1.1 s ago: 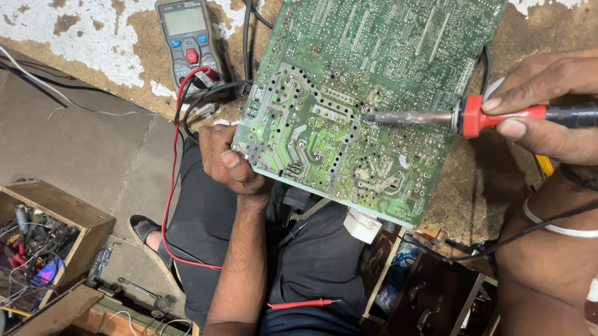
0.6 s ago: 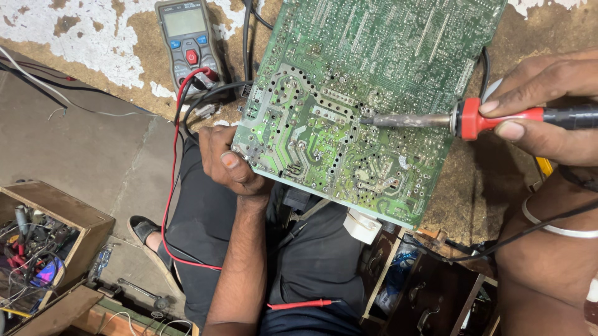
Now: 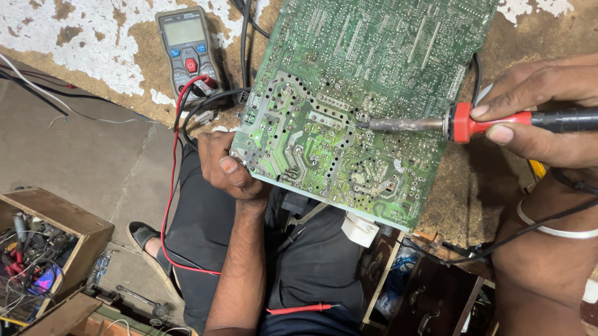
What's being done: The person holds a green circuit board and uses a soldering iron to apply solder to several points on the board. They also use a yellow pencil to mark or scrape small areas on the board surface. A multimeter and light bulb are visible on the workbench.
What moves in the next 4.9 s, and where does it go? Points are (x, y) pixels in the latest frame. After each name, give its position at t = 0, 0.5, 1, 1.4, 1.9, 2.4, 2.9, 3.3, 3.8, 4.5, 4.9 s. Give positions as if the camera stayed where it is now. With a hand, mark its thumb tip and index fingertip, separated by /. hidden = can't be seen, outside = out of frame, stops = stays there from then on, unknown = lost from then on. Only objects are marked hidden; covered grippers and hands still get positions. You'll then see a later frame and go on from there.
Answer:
red and black soldering iron: (467, 122) (467, 124) (465, 127) (461, 124) (465, 124) (468, 123) (465, 123) (466, 123) (464, 120) (465, 115) (464, 107)
right hand: (493, 134)/(486, 113) (491, 133)/(485, 114) (488, 133)/(484, 114) (490, 137)/(485, 114) (489, 133)/(486, 112) (491, 133)/(486, 114) (491, 133)/(485, 114) (491, 133)/(486, 114) (486, 131)/(484, 112) (485, 128)/(480, 107) (481, 118)/(481, 96)

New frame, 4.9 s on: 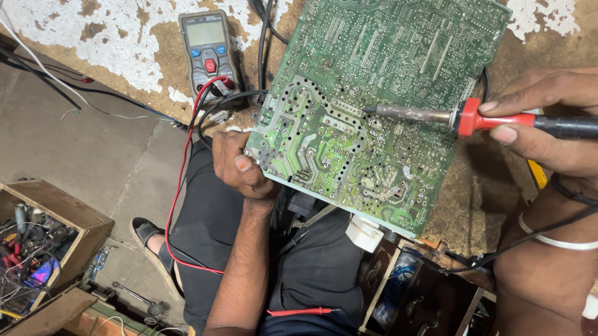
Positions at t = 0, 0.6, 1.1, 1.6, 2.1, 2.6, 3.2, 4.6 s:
red and black soldering iron: (474, 118) (463, 118) (459, 114) (461, 105) (462, 107) (461, 111) (458, 117) (453, 125)
right hand: (490, 129)/(491, 108) (479, 126)/(482, 108) (481, 122)/(483, 105) (487, 107)/(484, 91) (489, 120)/(486, 100) (486, 130)/(482, 105) (479, 141)/(475, 112) (472, 138)/(470, 116)

